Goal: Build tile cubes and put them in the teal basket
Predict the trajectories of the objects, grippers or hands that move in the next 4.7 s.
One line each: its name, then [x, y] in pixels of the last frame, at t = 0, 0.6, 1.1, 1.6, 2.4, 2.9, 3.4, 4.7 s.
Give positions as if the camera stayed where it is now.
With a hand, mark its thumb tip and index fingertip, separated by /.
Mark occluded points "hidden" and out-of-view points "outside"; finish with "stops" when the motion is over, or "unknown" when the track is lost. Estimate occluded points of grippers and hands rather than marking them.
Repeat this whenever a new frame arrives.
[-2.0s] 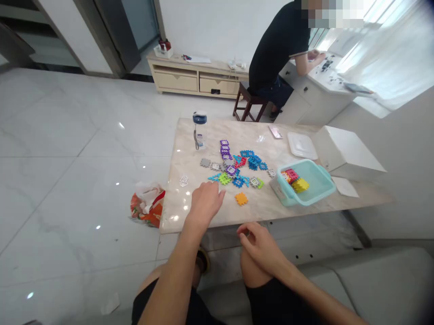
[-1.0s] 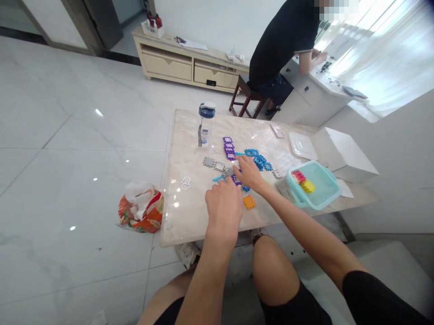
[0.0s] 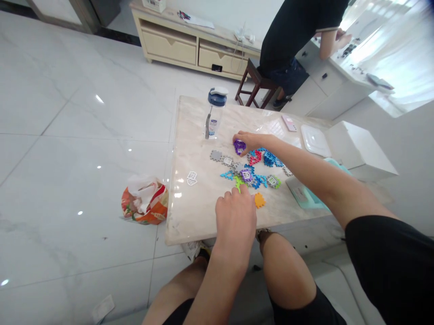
stack of purple tiles: [239, 146] [239, 149] [238, 148] [236, 149] [240, 149] [248, 144] [281, 174] [270, 194]
left hand: [250, 197]/[244, 196] [246, 195]/[242, 185] [250, 194]/[246, 192] [253, 197]/[247, 193] [257, 201]/[258, 194] [262, 202]/[263, 196] [262, 177]/[265, 180] [265, 183]/[274, 183]
right hand: [241, 157]/[233, 143] [242, 159]/[235, 146] [241, 157]/[234, 145] [237, 157]/[233, 146] [240, 158]/[234, 147] [241, 152]/[241, 140] [278, 186]/[270, 169] [268, 204]/[272, 185]

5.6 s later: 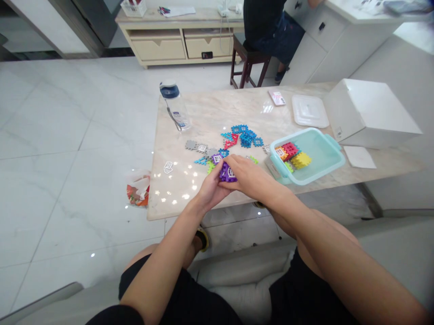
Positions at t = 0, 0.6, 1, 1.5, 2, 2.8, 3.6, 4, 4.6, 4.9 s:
stack of purple tiles: [228, 173] [232, 183] [233, 179] [231, 176] [233, 177] [232, 177] [181, 153] [194, 161] [221, 163] [228, 164]
single purple window tile: [216, 159] [216, 159] [216, 159] [216, 159] [216, 159] [216, 159] [216, 159] [212, 158] [227, 159] hidden
left hand: [226, 159]/[238, 162] [230, 173]/[234, 172] [231, 170]/[233, 167] [232, 170]/[235, 167] [234, 169]/[238, 170] [235, 169]/[240, 170] [171, 139]/[185, 144] [191, 150]/[203, 151] [221, 154]/[226, 159] [235, 159]/[238, 163]
right hand: [222, 182]/[223, 169] [225, 192]/[214, 178] [234, 185]/[221, 169] [231, 183]/[220, 167] [228, 185]/[225, 170] [228, 185]/[229, 172] [226, 163]/[224, 155] [219, 166]/[214, 157] [230, 169]/[224, 149] [236, 171]/[227, 153]

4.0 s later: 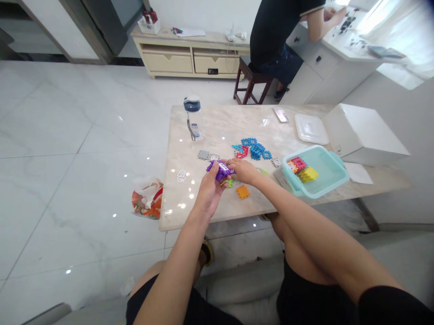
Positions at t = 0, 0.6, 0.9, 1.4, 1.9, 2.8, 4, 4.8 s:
stack of purple tiles: [218, 171] [244, 174] [249, 175] [252, 179] [251, 182] [245, 184] stops
single purple window tile: [224, 168] [249, 170] hidden hidden hidden hidden hidden hidden
left hand: [218, 161]/[225, 161] [245, 165]/[246, 170] [258, 170]/[257, 175] [255, 173]/[255, 174] [256, 177]/[255, 177] [253, 174]/[256, 174] [249, 172]/[253, 173] [251, 172]/[254, 177]
right hand: [231, 176]/[226, 167] [254, 180]/[248, 161] [257, 182]/[248, 165] [250, 191]/[243, 167] [248, 192]/[237, 172] [240, 193]/[236, 180] [241, 191]/[237, 179] [239, 192]/[240, 181]

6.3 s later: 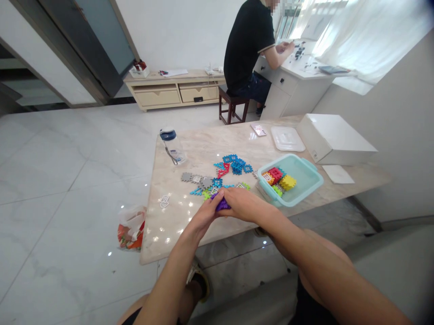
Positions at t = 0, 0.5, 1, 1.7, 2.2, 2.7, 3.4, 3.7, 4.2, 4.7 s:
stack of purple tiles: [222, 203] [224, 201] [226, 203] [216, 192] [222, 203] [225, 198] [224, 197] [223, 197] stops
left hand: [224, 191]/[230, 194] [224, 192]/[228, 191] [226, 201]/[231, 195] [224, 190]/[225, 186] [226, 199]/[228, 196] [231, 193]/[232, 195] [229, 192]/[228, 196] [223, 191]/[229, 190] [224, 195]/[227, 190] [218, 194]/[222, 190]
right hand: [218, 214]/[219, 199] [222, 210]/[213, 198] [225, 212]/[214, 198] [232, 209]/[223, 181] [220, 211]/[212, 197] [225, 203]/[222, 195] [223, 204]/[221, 192] [221, 205]/[216, 191] [219, 207]/[212, 193] [219, 209]/[210, 192]

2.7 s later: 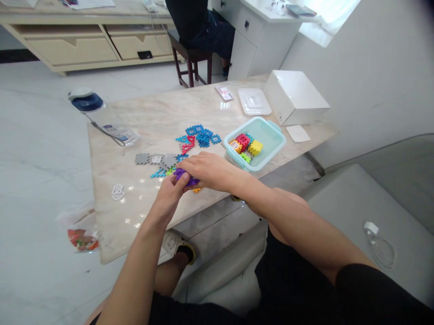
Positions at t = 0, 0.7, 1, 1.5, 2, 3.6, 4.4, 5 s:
stack of purple tiles: [186, 178] [184, 176] [181, 178] [180, 182] [179, 181] [252, 132] [251, 135] [247, 134]
left hand: [189, 171]/[195, 172] [186, 170]/[190, 175] [176, 172]/[188, 168] [180, 176]/[186, 168] [172, 175]/[180, 170] [165, 168]/[177, 166] [173, 169]/[179, 168] [175, 169]/[183, 167]
right hand: [187, 183]/[182, 175] [185, 185]/[180, 172] [181, 187]/[171, 173] [178, 189]/[166, 176] [178, 192]/[162, 175] [246, 135]/[254, 137] [251, 135]/[253, 138] [250, 132]/[253, 138]

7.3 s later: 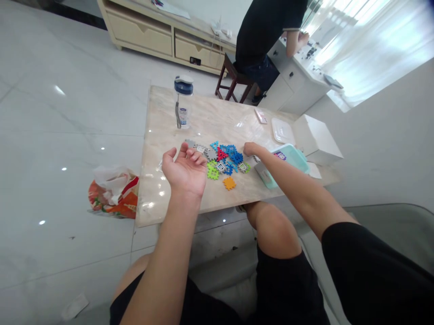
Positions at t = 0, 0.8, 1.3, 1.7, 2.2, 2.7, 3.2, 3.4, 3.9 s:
stack of blue tiles: [235, 157] [235, 157] [235, 157] [237, 160] [234, 160] [234, 157] [255, 148] [265, 148] [262, 154]
left hand: [177, 146]/[181, 145] [192, 153]/[197, 155] [203, 141]/[211, 144] [198, 145]/[207, 146] [192, 149]/[200, 149] [204, 152]/[212, 151] [227, 150]/[230, 153] [235, 144]/[244, 152] [238, 152]/[238, 158]

